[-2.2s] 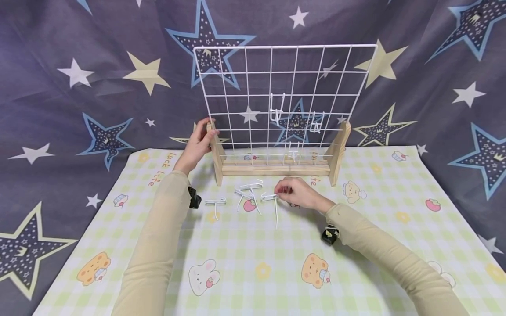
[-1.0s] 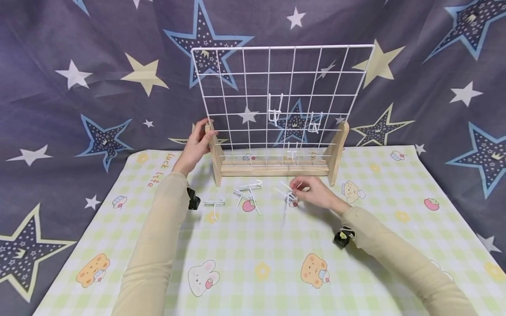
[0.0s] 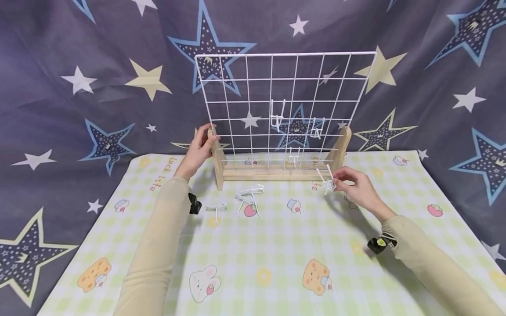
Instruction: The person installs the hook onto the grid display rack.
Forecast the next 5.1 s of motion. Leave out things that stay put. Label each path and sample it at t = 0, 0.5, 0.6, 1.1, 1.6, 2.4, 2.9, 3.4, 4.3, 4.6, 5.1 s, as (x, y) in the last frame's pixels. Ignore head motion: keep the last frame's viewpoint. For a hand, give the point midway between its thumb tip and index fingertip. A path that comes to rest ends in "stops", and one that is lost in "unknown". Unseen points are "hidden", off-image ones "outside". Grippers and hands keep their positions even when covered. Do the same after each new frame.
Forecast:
long white wire hook: (327, 182) (340, 169) (342, 166) (349, 154) (357, 135) (358, 107) (357, 92) (353, 98) stops
right hand: (326, 178) (339, 167) (340, 165) (347, 153) (354, 134) (354, 108) (354, 94) (349, 99) (345, 123) (342, 127) (340, 130)

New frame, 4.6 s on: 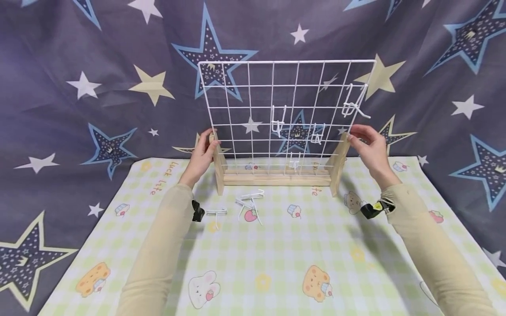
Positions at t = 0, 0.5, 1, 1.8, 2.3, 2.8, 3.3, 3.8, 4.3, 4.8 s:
short white wire hook: (216, 214) (216, 214) (216, 214) (216, 214) (216, 214) (216, 214) (216, 214) (216, 210) (216, 204) (217, 199)
left hand: (210, 135) (206, 143) (205, 156) (206, 175) (212, 182) (211, 189) (214, 205) (210, 206) (209, 201) (211, 197)

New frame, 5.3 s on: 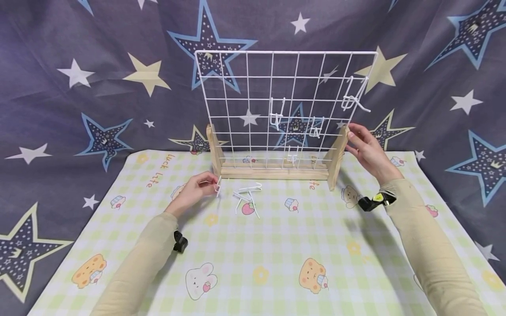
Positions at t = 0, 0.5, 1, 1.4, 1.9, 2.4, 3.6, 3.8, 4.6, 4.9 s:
short white wire hook: (219, 189) (228, 186) (232, 178) (234, 170) (242, 167) (250, 160) (258, 156) stops
left hand: (213, 186) (219, 182) (222, 175) (224, 170) (232, 168) (239, 160) (247, 155) (247, 152) (247, 156) (245, 157)

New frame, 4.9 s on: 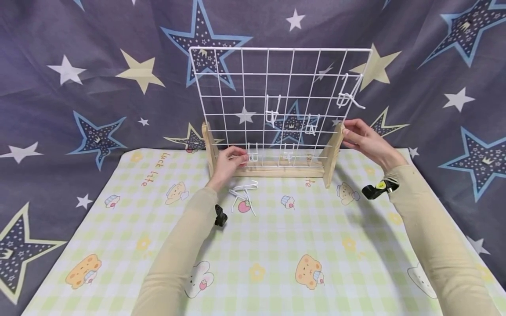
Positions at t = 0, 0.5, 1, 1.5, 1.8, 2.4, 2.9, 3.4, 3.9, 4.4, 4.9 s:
left hand: (241, 155) (235, 159) (231, 166) (229, 177) (228, 183) (225, 193) (232, 193) (231, 192) (226, 192) (224, 190) (224, 185)

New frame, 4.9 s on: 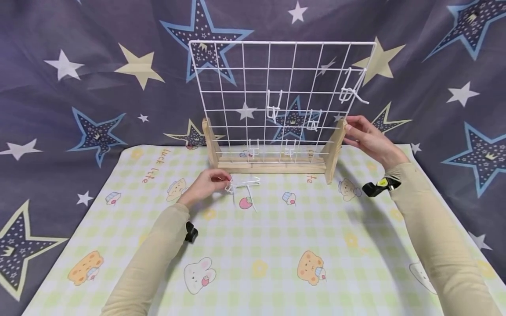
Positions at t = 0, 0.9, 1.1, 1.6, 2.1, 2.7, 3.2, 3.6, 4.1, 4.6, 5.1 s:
short white wire hook: (232, 187) (231, 169) (232, 163) (232, 143) (234, 128) (238, 122) stops
left hand: (225, 182) (220, 166) (221, 161) (222, 142) (224, 126) (228, 120) (226, 116) (226, 119) (223, 127) (223, 134) (225, 143)

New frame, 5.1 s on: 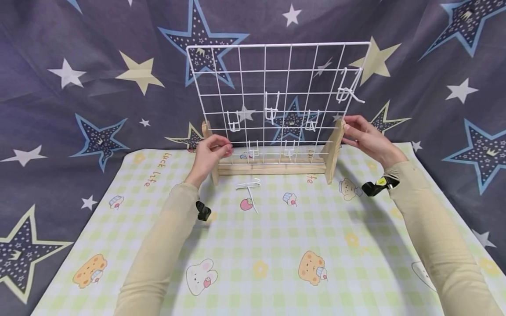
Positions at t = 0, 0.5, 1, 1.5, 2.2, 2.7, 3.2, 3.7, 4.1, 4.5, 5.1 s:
long white wire hook: (249, 188) (249, 188) (249, 188) (249, 188) (247, 189) (244, 188) (242, 185) (238, 181) (236, 179) (233, 177) (231, 175)
left hand: (225, 145) (228, 155) (236, 174) (239, 182) (238, 185) (236, 182) (234, 180) (230, 177) (228, 175) (224, 173) (220, 170)

